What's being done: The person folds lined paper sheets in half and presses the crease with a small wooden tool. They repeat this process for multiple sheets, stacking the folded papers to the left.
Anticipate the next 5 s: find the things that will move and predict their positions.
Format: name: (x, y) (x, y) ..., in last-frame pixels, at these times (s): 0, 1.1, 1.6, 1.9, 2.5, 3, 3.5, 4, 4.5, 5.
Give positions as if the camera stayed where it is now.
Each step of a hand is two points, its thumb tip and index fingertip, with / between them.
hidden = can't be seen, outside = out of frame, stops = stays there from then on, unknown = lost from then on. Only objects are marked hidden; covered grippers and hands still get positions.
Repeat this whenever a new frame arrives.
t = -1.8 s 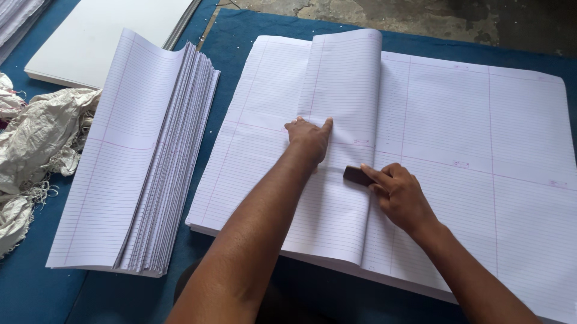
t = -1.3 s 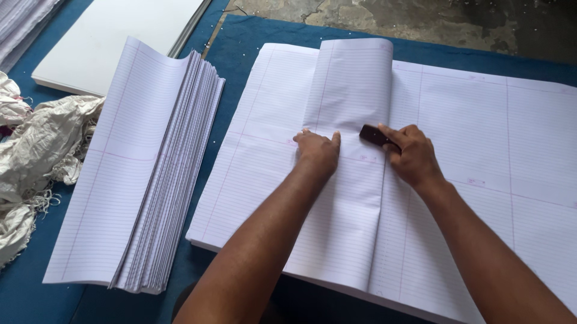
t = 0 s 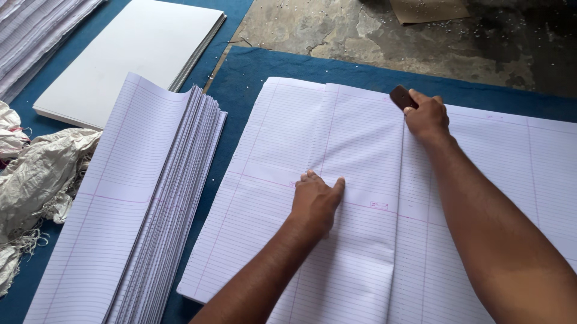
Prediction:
small dark wooden creasing tool: (407, 103) (395, 241) (393, 302) outside outside (462, 318) outside outside outside outside
narrow folded bunch of lined sheets: (354, 200) (344, 200) (342, 205) stops
left hand: (319, 218)/(340, 174) (313, 225)/(318, 212) (324, 272)/(317, 202) (326, 283)/(319, 202) (326, 279)/(319, 200) (325, 280)/(318, 200) (327, 283)/(319, 204) (329, 282)/(320, 204) (329, 282)/(321, 202) (332, 261)/(333, 209)
right hand: (406, 110)/(413, 91) (394, 233)/(383, 208) (391, 291)/(377, 265) outside/(373, 303) outside (455, 316)/(444, 282) outside outside outside outside

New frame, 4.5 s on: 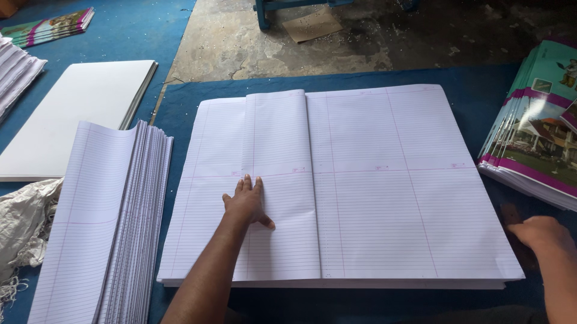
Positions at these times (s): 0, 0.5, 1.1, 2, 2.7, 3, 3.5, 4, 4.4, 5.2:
narrow folded bunch of lined sheets: (279, 176) (277, 179) (270, 184) (325, 151) (310, 181) (300, 176) (237, 167) (122, 187) (83, 214) (91, 224)
left hand: (275, 230)/(258, 177) (276, 217)/(269, 180) (312, 208)/(287, 179) (303, 142)/(303, 126) (287, 191)/(279, 184) (274, 187)/(260, 170) (213, 170)/(198, 150) (98, 195)/(79, 174) (58, 228)/(44, 209) (71, 241)/(58, 232)
right hand: (508, 225)/(524, 231) (473, 192)/(487, 190) (411, 199)/(419, 190) (360, 187)/(355, 192) (339, 214)/(344, 205) (320, 210)/(328, 197) (253, 202)/(263, 186) (136, 235)/(157, 202) (86, 272)/(117, 228) (88, 287)/(129, 239)

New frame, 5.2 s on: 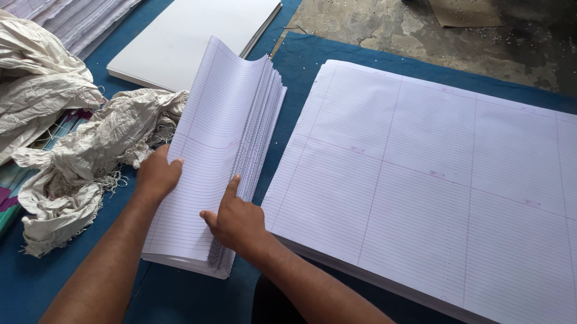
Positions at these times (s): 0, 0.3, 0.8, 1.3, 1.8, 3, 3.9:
wide bunch of lined sheets: (464, 184) (464, 184) (464, 184) (464, 184) (464, 184) (464, 184) (476, 190)
left hand: (182, 161)/(170, 148) (181, 163)/(172, 154) (247, 147)/(243, 117) (382, 180)/(385, 159) (460, 229)/(465, 214) (465, 232)/(477, 220) outside/(572, 251)
right hand: (202, 214)/(241, 180) (200, 220)/(242, 185) (262, 202)/(271, 171) (390, 214)/(391, 197) (494, 244)/(498, 227) outside outside

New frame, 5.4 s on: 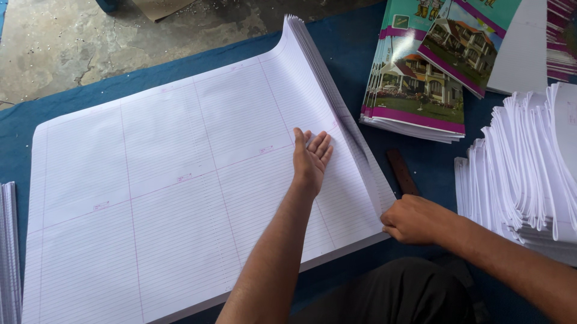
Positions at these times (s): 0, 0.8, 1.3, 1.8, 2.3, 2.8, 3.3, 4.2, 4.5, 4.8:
left hand: (296, 131)/(309, 134) (294, 127)/(303, 130) (330, 131)/(311, 127) (329, 135)/(309, 125) (333, 134)/(330, 133) (333, 135)/(325, 134) (333, 148)/(311, 122) (331, 139)/(335, 144) stops
right hand: (386, 231)/(397, 233) (383, 233)/(398, 235) (382, 232)/(397, 235) (383, 232)/(397, 235) (382, 232)/(395, 234) (381, 233)/(394, 235) (381, 232)/(394, 235) (384, 234)/(394, 232) (367, 202)/(385, 198) (341, 131)/(343, 141)

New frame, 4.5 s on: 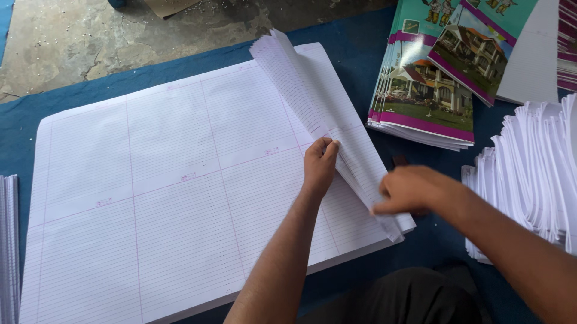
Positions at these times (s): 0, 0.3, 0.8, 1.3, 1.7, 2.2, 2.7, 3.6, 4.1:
wide bunch of lined sheets: (220, 173) (219, 172) (219, 173) (216, 173) (214, 179) (250, 177) (220, 182) (138, 201) (132, 204)
left hand: (337, 141)/(340, 147) (339, 141)/(340, 146) (337, 141)/(326, 126) (347, 133)/(341, 137) (307, 136)/(305, 141) (215, 179)/(214, 182) (142, 206)/(140, 208) (44, 230)/(40, 233) (39, 233)/(37, 237)
right hand: (375, 208)/(393, 204) (350, 135)/(351, 145) (370, 136)/(367, 143) (358, 143)/(368, 150) (301, 150)/(318, 155) (258, 185)/(266, 163) (232, 198)/(245, 154) (181, 209)/(196, 166) (179, 199)/(193, 166)

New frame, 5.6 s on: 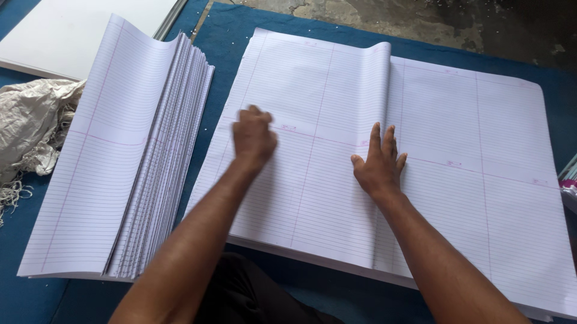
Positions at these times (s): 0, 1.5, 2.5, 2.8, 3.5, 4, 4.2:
small dark wooden creasing tool: hidden hidden (571, 270) outside (404, 194) (393, 207) (393, 188)
left hand: (268, 133)/(270, 122) (327, 194)/(329, 141) (327, 193)/(330, 142) (327, 193)/(329, 141) (328, 193)/(329, 142) (328, 192)/(330, 142) (327, 192)/(332, 138)
right hand: (352, 157)/(380, 125) (523, 208)/(524, 202) (559, 257)/(571, 261) (565, 234)/(573, 232) (379, 194)/(369, 169) (371, 209)/(360, 189) (375, 192)/(365, 172)

